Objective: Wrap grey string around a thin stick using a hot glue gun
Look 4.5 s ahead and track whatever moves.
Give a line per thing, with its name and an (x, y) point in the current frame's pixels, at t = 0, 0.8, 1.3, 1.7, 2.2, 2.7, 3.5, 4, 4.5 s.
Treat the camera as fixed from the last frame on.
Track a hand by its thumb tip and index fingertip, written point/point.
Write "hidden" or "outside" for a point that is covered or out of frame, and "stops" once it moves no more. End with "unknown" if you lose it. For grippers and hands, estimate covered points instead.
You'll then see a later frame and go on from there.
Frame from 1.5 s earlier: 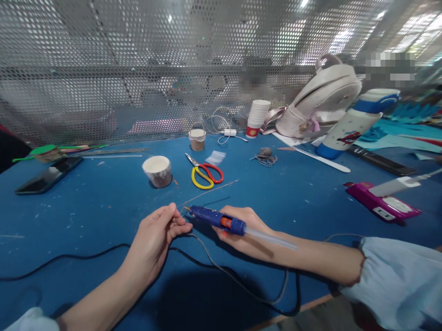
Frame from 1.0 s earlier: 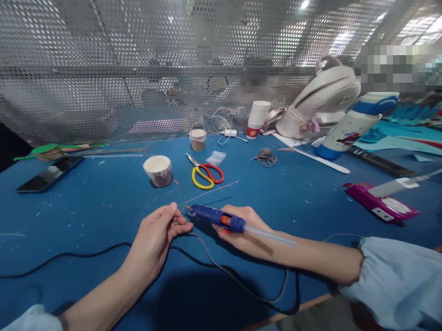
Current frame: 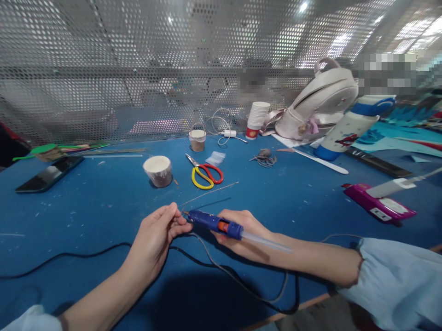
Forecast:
blue hot glue gun: (215, 223) (229, 217) (238, 192) stops
thin stick: (207, 194) (204, 191) (202, 191) (203, 196) (204, 209) (205, 213) (203, 213) (204, 218) (203, 218)
long grey string: (232, 275) (231, 274) (231, 272) (235, 275) (236, 279) (238, 279) (244, 283) (245, 283) (243, 280)
left hand: (181, 203)/(181, 214) (177, 203)/(177, 213) (173, 203)/(174, 214) (176, 205)/(176, 218) (178, 211)/(176, 225) (174, 208)/(178, 221) (195, 231)/(189, 231) (203, 239)/(197, 246) (199, 234)/(196, 240)
right hand: (218, 232)/(220, 232) (224, 226)/(228, 229) (236, 202)/(234, 200) (280, 231)/(277, 227) (219, 206)/(216, 208) (220, 211)/(219, 216) (220, 212)/(220, 217) (221, 214)/(223, 221) (219, 217)/(222, 221)

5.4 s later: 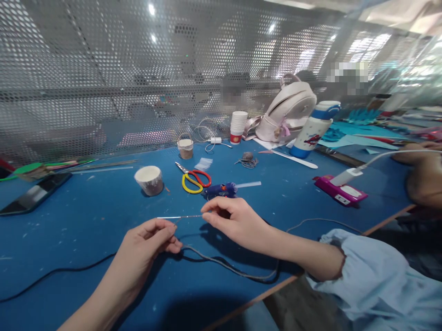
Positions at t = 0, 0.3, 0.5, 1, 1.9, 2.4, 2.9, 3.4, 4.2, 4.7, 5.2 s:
blue hot glue gun: (221, 190) (221, 190) (221, 190) (221, 190) (221, 190) (221, 190) (221, 190) (221, 190) (221, 194) (192, 205) (192, 220)
thin stick: (192, 216) (192, 216) (192, 217) (192, 219) (192, 220) (193, 221) (194, 220) (193, 218) (177, 194) (163, 201) (181, 203)
long grey string: (229, 267) (228, 267) (228, 267) (228, 267) (228, 266) (228, 266) (228, 268) (224, 266) (212, 254) (210, 262) (209, 265)
left hand: (178, 224)/(177, 230) (178, 224)/(176, 230) (178, 224)/(177, 229) (176, 224)/(174, 229) (177, 223)/(175, 228) (178, 223)/(175, 227) (172, 220)/(170, 221) (166, 221)/(163, 223) (149, 206)/(147, 208) stops
right hand: (205, 215)/(204, 218) (204, 216)/(208, 221) (204, 216)/(206, 224) (202, 220)/(206, 224) (203, 219)/(206, 230) (202, 222)/(206, 228) (204, 220)/(209, 226) (207, 216)/(206, 219) (222, 204)/(224, 208) (192, 218)/(194, 219) (191, 230)/(192, 229)

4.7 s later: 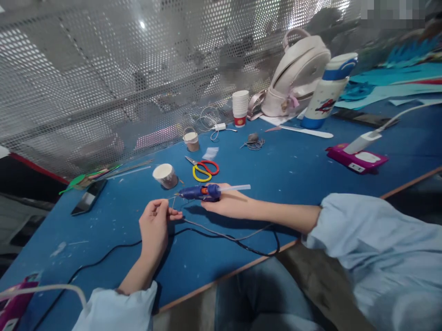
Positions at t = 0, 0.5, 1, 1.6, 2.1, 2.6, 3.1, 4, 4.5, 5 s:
blue hot glue gun: (202, 193) (205, 206) (204, 203) (205, 204) (206, 202) (204, 208) (204, 207) (206, 203) (217, 187) (233, 180)
thin stick: (180, 193) (195, 193) (195, 195) (195, 196) (195, 197) (196, 196) (197, 196) (195, 196) (188, 193) (190, 192)
right hand: (204, 204)/(206, 205) (205, 213)/(207, 212) (204, 210)/(208, 212) (204, 212)/(208, 214) (206, 210)/(208, 212) (204, 215)/(210, 217) (205, 214)/(209, 216) (206, 212)/(209, 213) (209, 196)/(215, 204) (231, 187)/(234, 188)

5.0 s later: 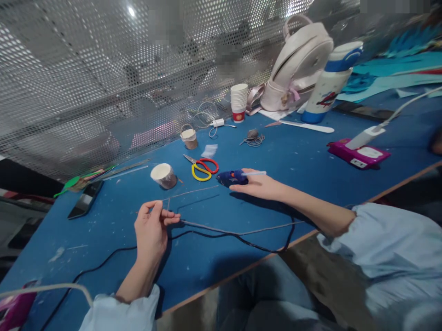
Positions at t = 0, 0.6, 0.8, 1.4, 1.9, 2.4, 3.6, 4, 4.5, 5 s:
thin stick: (190, 192) (191, 200) (187, 203) (191, 203) (192, 205) (193, 206) stops
left hand: (164, 200)/(161, 202) (175, 204)/(171, 205) (176, 204)/(172, 207) (180, 205)/(176, 206) (180, 206)/(177, 208) (181, 206)/(179, 209) (183, 206)/(181, 212) (183, 206)/(181, 212) (184, 206)/(182, 212) (185, 208)/(183, 210)
right hand: (231, 186)/(235, 186) (200, 210)/(200, 201) (195, 203)/(194, 203) (197, 204)/(199, 203) (198, 204)/(201, 205) (199, 205)/(201, 206) (200, 205)/(202, 205) (201, 206)/(203, 205) (201, 204)/(205, 206) (200, 202)/(205, 203)

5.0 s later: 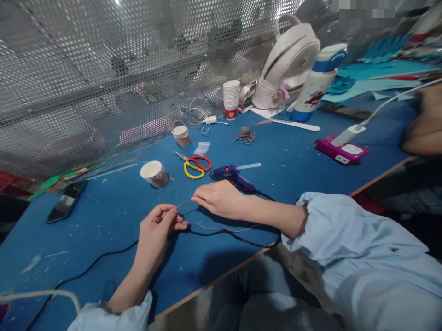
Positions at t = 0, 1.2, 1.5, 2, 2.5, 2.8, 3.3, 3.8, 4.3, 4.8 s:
blue hot glue gun: (229, 175) (234, 165) (203, 198) (200, 205) (200, 202) (201, 203) (200, 209) (201, 204) (200, 209) (201, 209)
thin stick: (188, 202) (187, 191) (178, 197) (192, 194) stops
long grey string: (225, 229) (224, 230) (222, 237) stops
left hand: (177, 207)/(175, 209) (164, 201)/(163, 203) (164, 202)/(164, 204) (167, 202)/(166, 205) stops
right hand: (193, 199)/(198, 200) (230, 174)/(231, 180) (203, 209)/(206, 206) (196, 213)/(199, 210) (197, 212)/(200, 209) (197, 214)/(202, 212) (197, 217)/(202, 215) stops

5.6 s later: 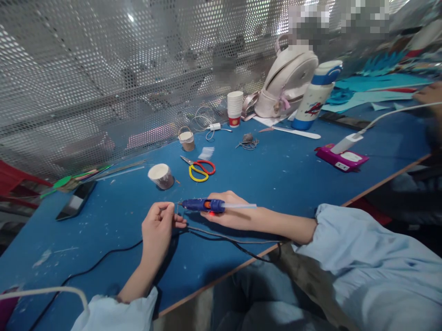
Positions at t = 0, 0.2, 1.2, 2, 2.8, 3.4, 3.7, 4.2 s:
blue hot glue gun: (205, 206) (206, 209) (237, 181) stops
left hand: (174, 204)/(174, 205) (174, 204)/(173, 206) (169, 201)/(166, 203) (181, 204)/(177, 206) (182, 206)/(179, 208) (185, 208)/(183, 211) stops
right hand: (203, 215)/(209, 214) (203, 216)/(209, 215) (260, 189)/(276, 198) (196, 202)/(198, 203) (197, 203)/(201, 203) (200, 204)/(202, 201) (199, 204)/(202, 204) (199, 206)/(201, 205)

